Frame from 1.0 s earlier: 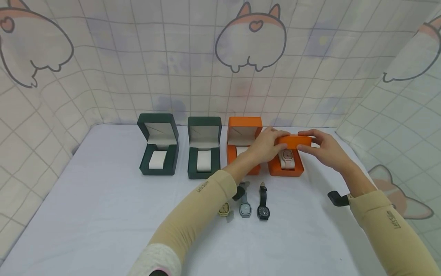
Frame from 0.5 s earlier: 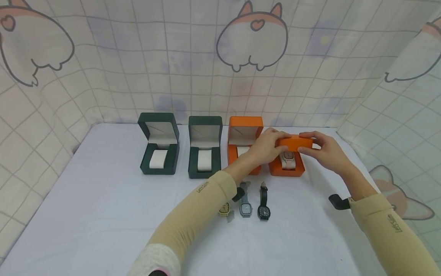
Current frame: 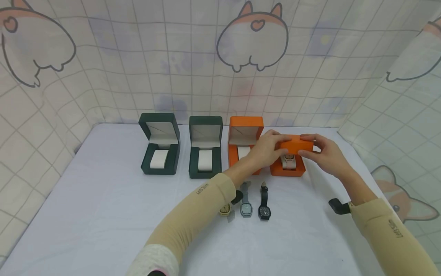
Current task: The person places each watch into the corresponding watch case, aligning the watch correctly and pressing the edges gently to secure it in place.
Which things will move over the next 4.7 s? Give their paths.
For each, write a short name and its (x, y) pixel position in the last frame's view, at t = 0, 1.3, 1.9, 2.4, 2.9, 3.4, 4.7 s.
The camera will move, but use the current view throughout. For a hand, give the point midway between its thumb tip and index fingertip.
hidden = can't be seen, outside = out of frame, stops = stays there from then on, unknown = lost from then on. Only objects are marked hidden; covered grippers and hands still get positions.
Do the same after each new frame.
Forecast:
left hand: (287, 144) (286, 149) (286, 157) (284, 160) (284, 160) (282, 163) (241, 169)
right hand: (295, 145) (295, 148) (294, 156) (293, 159) (293, 160) (293, 159) (273, 153)

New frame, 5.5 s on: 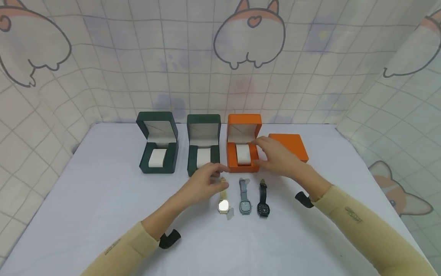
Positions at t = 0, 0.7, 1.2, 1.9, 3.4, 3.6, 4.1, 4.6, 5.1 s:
cream and gold wristwatch: (223, 205) (223, 205) (223, 205) (224, 204) (225, 207) (225, 209) (225, 209) (226, 206) (225, 195)
left hand: (228, 177) (224, 180) (223, 182) (224, 184) (226, 189) (225, 192) (224, 194) (225, 195) (223, 184)
right hand: (250, 153) (242, 154) (241, 154) (241, 151) (247, 147) (247, 149) (247, 152) (247, 154) (245, 159)

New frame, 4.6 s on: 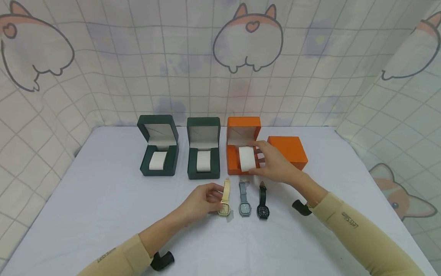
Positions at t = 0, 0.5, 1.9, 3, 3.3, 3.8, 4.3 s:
white watch cushion: (247, 159) (245, 163) (241, 173) stops
cream and gold wristwatch: (224, 208) (223, 197) (225, 185) (228, 183) (227, 179) stops
left hand: (224, 197) (223, 186) (223, 175) (226, 173) stops
right hand: (246, 157) (245, 161) (241, 171) (238, 171) stops

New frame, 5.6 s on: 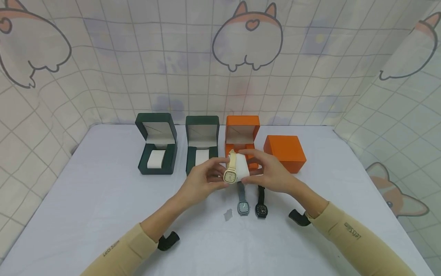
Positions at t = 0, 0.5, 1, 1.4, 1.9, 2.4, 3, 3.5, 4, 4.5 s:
cream and gold wristwatch: (230, 176) (231, 173) (232, 170) (228, 168) (226, 166) (225, 166) (232, 171) stops

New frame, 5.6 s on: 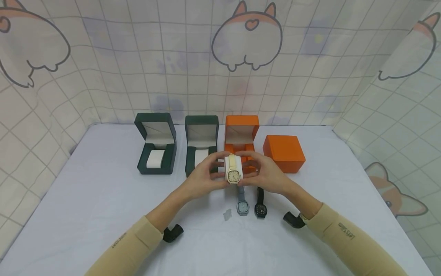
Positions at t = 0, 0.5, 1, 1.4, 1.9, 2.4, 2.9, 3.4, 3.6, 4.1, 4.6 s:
cream and gold wristwatch: (234, 176) (233, 175) (234, 173) (234, 172) (234, 171) (234, 169) (232, 166) (231, 165) stops

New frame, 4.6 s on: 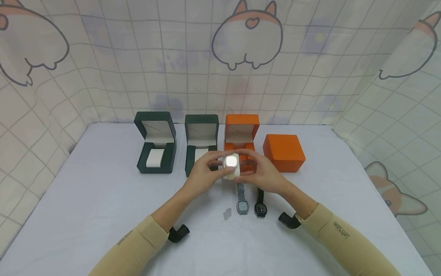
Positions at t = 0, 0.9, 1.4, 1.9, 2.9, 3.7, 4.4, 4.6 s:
white watch cushion: (232, 166) (232, 166) (233, 165) (234, 164) (242, 154) stops
cream and gold wristwatch: (231, 162) (231, 161) (235, 162) (236, 160) (244, 151) (242, 150) stops
right hand: (233, 164) (234, 164) (234, 164) (235, 162) (243, 152) stops

